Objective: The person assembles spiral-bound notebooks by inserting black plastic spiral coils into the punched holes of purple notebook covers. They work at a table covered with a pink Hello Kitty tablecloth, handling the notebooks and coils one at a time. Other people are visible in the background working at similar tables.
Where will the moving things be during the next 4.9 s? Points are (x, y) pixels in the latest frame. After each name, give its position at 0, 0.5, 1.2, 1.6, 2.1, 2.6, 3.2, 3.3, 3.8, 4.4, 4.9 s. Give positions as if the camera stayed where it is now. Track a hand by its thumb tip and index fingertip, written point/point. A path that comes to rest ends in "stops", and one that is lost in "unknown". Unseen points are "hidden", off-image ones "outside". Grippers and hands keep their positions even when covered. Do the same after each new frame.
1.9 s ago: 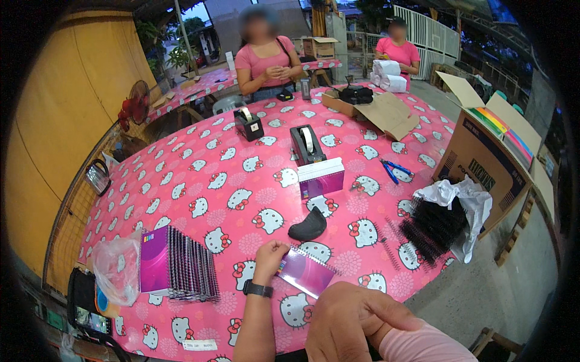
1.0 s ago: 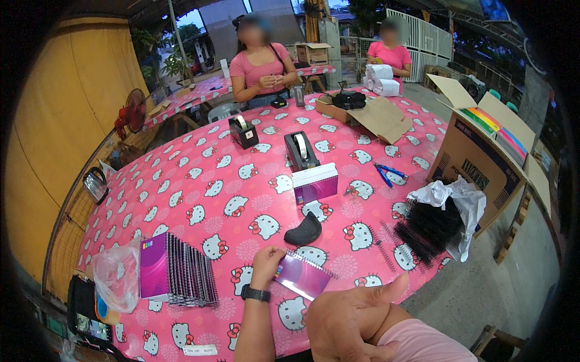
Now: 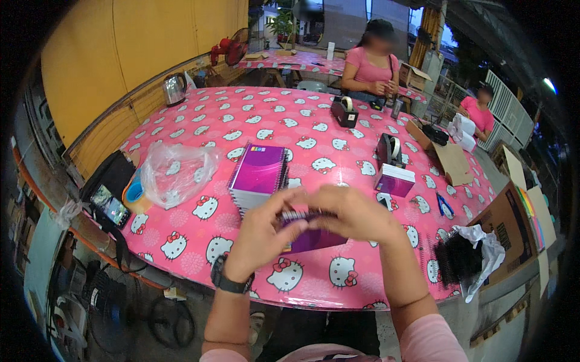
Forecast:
purple notebook: (313, 233) (257, 169) (255, 165) stops
purple notebook: hidden hidden hidden hidden hidden (388, 183) (367, 237) (369, 238) (372, 244) (353, 236) (353, 235)
black spiral coil: (421, 254) (421, 254) (421, 254) (421, 254) (421, 254) (421, 254) (421, 254) (421, 254) (426, 249) (407, 243) (398, 246)
left hand: (300, 219)/(293, 192) (234, 172)/(228, 166) (219, 172)/(227, 162) (217, 192)/(236, 195) (211, 206)/(210, 187) (354, 215)/(354, 208) (356, 234)/(358, 225) (357, 231)/(358, 222) (372, 243)/(375, 238) stops
right hand: (314, 222)/(299, 193) (280, 138)/(276, 137) (277, 137)/(268, 142) (291, 145)/(277, 156) (316, 157)/(315, 154) (394, 181)/(397, 174) (382, 239)/(385, 233) (387, 243)/(391, 237) (412, 245)/(417, 241) (397, 246)/(393, 239) (388, 249)/(388, 240)

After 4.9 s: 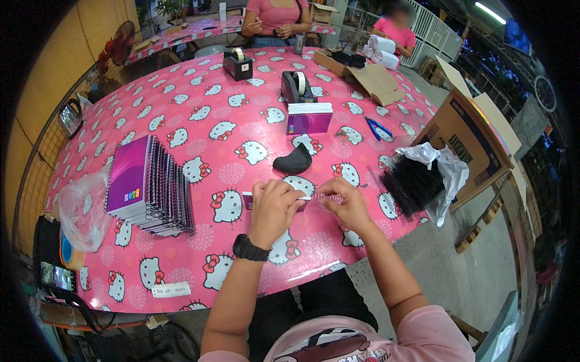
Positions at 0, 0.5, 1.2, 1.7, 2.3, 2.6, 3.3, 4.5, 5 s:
purple notebook: (275, 201) (275, 201) (278, 203) (278, 210) (280, 210) (280, 211) (303, 217) (296, 209) (299, 208)
black curved rubber pad: (294, 161) (294, 161) (294, 161) (289, 164) (291, 172) (328, 196) (330, 204) (316, 192) (307, 188)
black spiral coil: (332, 197) (327, 198) (329, 208) (322, 220) (326, 219) (325, 216) (320, 218) (298, 202) (300, 198)
left hand: (299, 202)/(301, 196) (301, 203)/(302, 197) (312, 214)/(310, 202) (313, 215)/(305, 208) (314, 218)/(308, 208) (314, 221)/(307, 208) (307, 221)/(296, 209) (289, 206)/(281, 192) (278, 194)/(280, 182)
right hand: (323, 202)/(319, 192) (320, 200)/(315, 193) (320, 204)/(312, 193) (288, 180)/(296, 154) (292, 183)/(298, 161) (342, 201)/(323, 190) (350, 209)/(326, 205) (322, 197)/(314, 190) (314, 189)/(306, 184)

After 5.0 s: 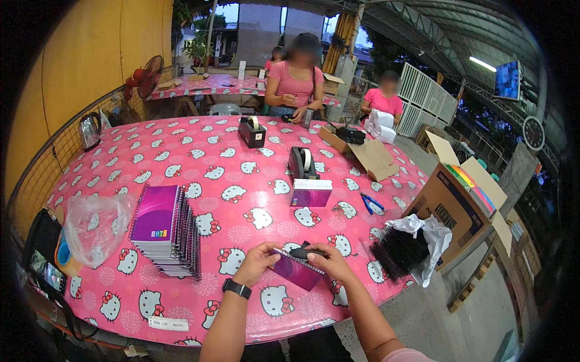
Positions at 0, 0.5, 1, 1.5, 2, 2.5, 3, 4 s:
purple notebook: (297, 271) (292, 272) (295, 272) (288, 263) (276, 264) (278, 270) (281, 255) (290, 158)
black curved rubber pad: (306, 253) (299, 251) (336, 246) stops
black spiral coil: (300, 262) (297, 262) (302, 259) (295, 250) (282, 251) (287, 258) (297, 243) hidden
left hand: (280, 256)/(283, 247) (275, 252)/(280, 244) (275, 250)/(280, 243) (267, 243)/(271, 237) (256, 240)/(253, 235) (261, 246)/(254, 244) (250, 236)/(246, 232) (242, 234)/(242, 229)
right hand: (312, 255)/(305, 250) (304, 255)/(298, 251) (335, 230)/(342, 210) (298, 178)/(299, 165) (262, 243)/(260, 234) (261, 244)/(266, 247) (275, 238)/(277, 224) (282, 144)/(289, 128)

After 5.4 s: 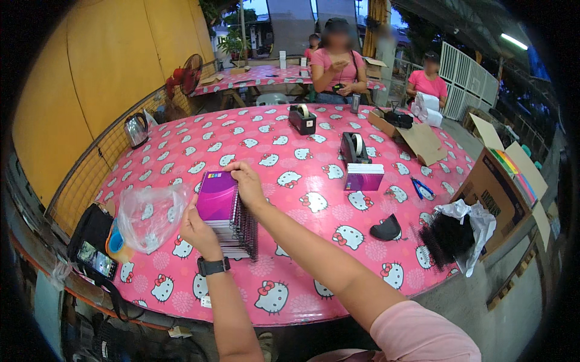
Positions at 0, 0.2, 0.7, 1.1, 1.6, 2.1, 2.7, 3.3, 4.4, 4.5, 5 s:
purple notebook: hidden hidden (354, 182) (356, 177) (341, 226) (329, 234) (324, 237) (331, 238) (345, 239) (332, 240) (337, 245)
black spiral coil: hidden hidden hidden hidden hidden (421, 235) (416, 232) hidden hidden hidden (378, 246)
left hand: (191, 206)/(194, 195) (184, 207)/(183, 195) (337, 227)/(343, 222) (323, 220)/(318, 212) (329, 222)/(328, 210) (343, 234)/(346, 227) (341, 236)/(342, 230) (346, 237)/(349, 231) (361, 239)/(364, 233) (353, 240)/(354, 233) (358, 246)/(358, 241)
right hand: (232, 171)/(226, 168) (247, 167)/(244, 162) (364, 179)/(364, 173) (357, 179)/(360, 174) (353, 229)/(353, 222) (417, 238)/(423, 233) (414, 232)/(416, 231) (358, 148)/(356, 129) (359, 150)/(361, 133) (339, 159)/(336, 149) (373, 244)/(370, 236)

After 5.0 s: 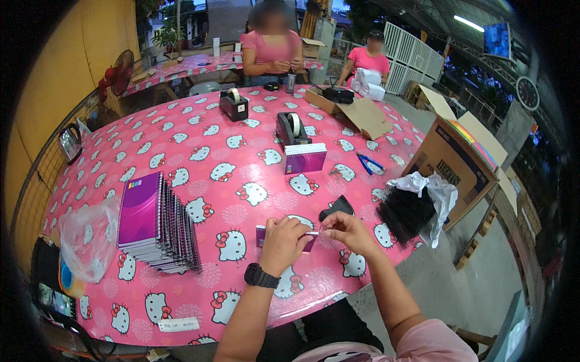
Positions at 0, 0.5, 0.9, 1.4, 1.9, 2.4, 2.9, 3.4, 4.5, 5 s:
purple notebook: (285, 239) (286, 240) (290, 240) (296, 240) (299, 242) (297, 246) (308, 251) (307, 247) stops
black curved rubber pad: (338, 208) (338, 208) (338, 208) (338, 208) (336, 209) (335, 214) (331, 216) (337, 237) (320, 228) (302, 225)
black spiral coil: (332, 233) (328, 241) (331, 244) (336, 242) (337, 250) (335, 257) (332, 251) (325, 249) (305, 237) (308, 238)
left hand: (310, 237)/(308, 231) (309, 244)/(308, 236) (314, 245)/(313, 238) (321, 246)/(321, 234) (326, 249)/(324, 242) (326, 253)/(323, 246) (314, 252)/(303, 243) (314, 253)/(304, 243) (298, 241)/(289, 226) (300, 239)/(289, 226)
right hand: (325, 232)/(321, 224) (322, 241)/(317, 241) (326, 248)/(323, 242) (330, 249)/(337, 242) (331, 228)/(336, 222) (326, 231)/(331, 207) (329, 225)/(330, 209) (341, 243)/(331, 238) (323, 229)/(314, 225) (310, 227)/(305, 222)

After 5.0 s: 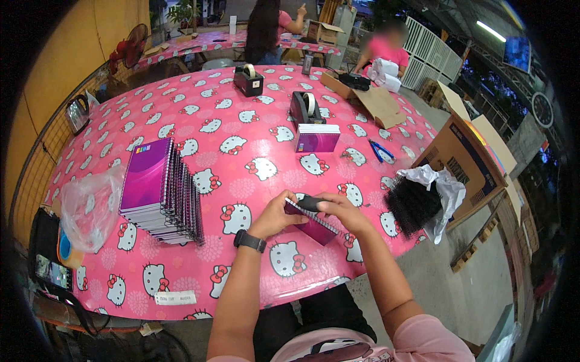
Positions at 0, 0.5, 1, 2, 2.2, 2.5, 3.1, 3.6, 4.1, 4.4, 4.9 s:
purple notebook: (312, 224) (319, 226) (315, 225) (296, 206) (196, 171) (140, 177) (156, 161) (146, 169) stops
purple notebook: hidden hidden hidden hidden hidden hidden hidden hidden (317, 144) (314, 140) (306, 247)
black curved rubber pad: (312, 204) hidden hidden (334, 215) (334, 215) (334, 215) (331, 204) (340, 191) stops
black spiral coil: (315, 217) (322, 212) (323, 207) (292, 194) (173, 146) (160, 171) (168, 160) (169, 166) stops
left hand: (307, 218)/(296, 204) (313, 212)/(306, 202) (306, 201)/(306, 195) (289, 199)/(287, 175) (175, 180)/(162, 164) (126, 188)/(118, 186) (160, 168)/(144, 151) (302, 148)/(305, 141) (310, 137)/(313, 131) (299, 141)/(298, 133) (297, 247)/(296, 240)
right hand: (319, 207)/(313, 201) (311, 207)/(313, 195) (312, 203)/(313, 193) (307, 201)/(294, 187) (293, 188)/(289, 152) (311, 242)/(303, 224) (326, 218)/(326, 204) (294, 183)/(294, 180) (287, 193)/(283, 191) (291, 196)/(288, 193) (390, 215)/(399, 203)

